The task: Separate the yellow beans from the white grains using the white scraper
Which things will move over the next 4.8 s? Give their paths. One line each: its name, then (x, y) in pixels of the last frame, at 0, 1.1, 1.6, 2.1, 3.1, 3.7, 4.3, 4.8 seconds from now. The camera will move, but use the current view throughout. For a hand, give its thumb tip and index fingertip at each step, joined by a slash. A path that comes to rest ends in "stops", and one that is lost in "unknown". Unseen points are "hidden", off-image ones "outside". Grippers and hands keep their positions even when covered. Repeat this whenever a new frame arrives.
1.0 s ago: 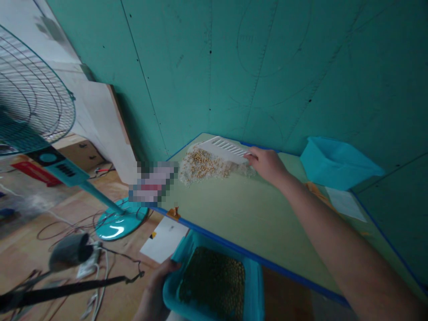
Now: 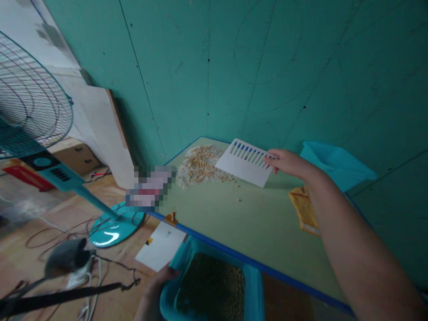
white slotted plastic scraper: (246, 162) (242, 169) (246, 172) (248, 181) (237, 185) (285, 192) (277, 248) (246, 173)
teal plastic bin with beans: (213, 285) (213, 287) (214, 287) (214, 288) (220, 290) (228, 290) (225, 287) (202, 279)
right hand: (264, 160)/(265, 164) (258, 164)/(261, 169) (262, 165)/(261, 170) (261, 174)/(261, 178) (253, 178)/(252, 180) (303, 184)/(301, 189) (303, 240)/(299, 249) (273, 166)/(270, 170)

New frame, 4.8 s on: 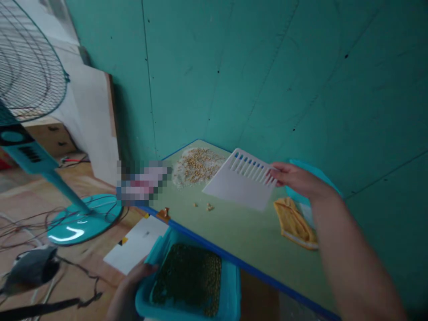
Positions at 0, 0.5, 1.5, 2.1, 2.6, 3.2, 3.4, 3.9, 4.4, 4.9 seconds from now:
white slotted plastic scraper: (242, 179) (221, 183) (218, 193) (195, 235) (198, 232) (220, 168) (209, 172) (198, 181) stops
right hand: (267, 176)/(263, 179) (239, 172)/(237, 177) (234, 194)/(233, 198) (234, 251)/(231, 258) (238, 225)/(233, 230) (237, 172)/(231, 169) (227, 177)/(221, 173) (218, 184)/(210, 182) (218, 185)/(210, 182) (222, 185)/(213, 183)

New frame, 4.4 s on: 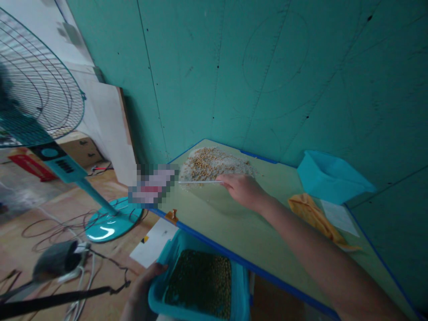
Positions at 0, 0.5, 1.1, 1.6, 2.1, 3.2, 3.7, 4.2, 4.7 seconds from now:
white slotted plastic scraper: (201, 182) (204, 183) (235, 169) (233, 173) (228, 176) (226, 183) (237, 181) (231, 187) (222, 195)
right hand: (223, 184)/(215, 181) (227, 184)/(218, 183) (251, 170)/(245, 167) (247, 173)/(242, 172) (243, 175)/(239, 177) (243, 180)/(237, 179) (251, 177)/(247, 176) (247, 181)/(242, 179) (237, 187)/(234, 186)

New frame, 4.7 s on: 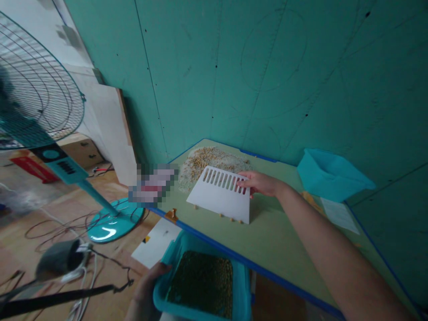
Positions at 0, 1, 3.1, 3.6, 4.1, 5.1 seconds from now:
white slotted plastic scraper: (221, 193) (286, 199) (218, 164) (220, 161) (212, 170) (227, 160)
teal plastic bin with beans: (203, 281) (212, 283) hidden hidden (209, 271) (208, 273)
left hand: (172, 265)/(174, 258) (183, 266)/(187, 253) unknown
right hand: (237, 186)/(234, 185) (304, 194)/(298, 192) (232, 161)/(230, 163) (236, 158)/(232, 160) (228, 164)/(223, 164) (241, 157)/(239, 156)

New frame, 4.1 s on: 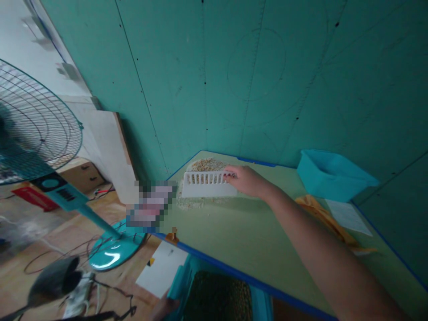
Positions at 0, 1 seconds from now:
white slotted plastic scraper: (209, 185) (225, 171)
right hand: (225, 177)/(221, 177) (238, 167)/(236, 166)

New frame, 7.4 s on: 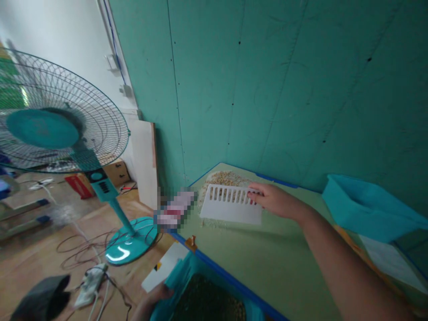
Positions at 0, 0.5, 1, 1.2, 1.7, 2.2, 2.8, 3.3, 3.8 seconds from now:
white slotted plastic scraper: (231, 204) (230, 207) (233, 208) (233, 208) (232, 208) (231, 204) (231, 208) (232, 211) (237, 218)
right hand: (249, 196)/(250, 202) (245, 198)/(248, 205) (248, 199)/(249, 205) (249, 198)/(251, 204) (248, 198)/(249, 203) (248, 196)/(250, 202) (246, 198)/(248, 204) (248, 200)/(249, 205) (250, 207)/(251, 209)

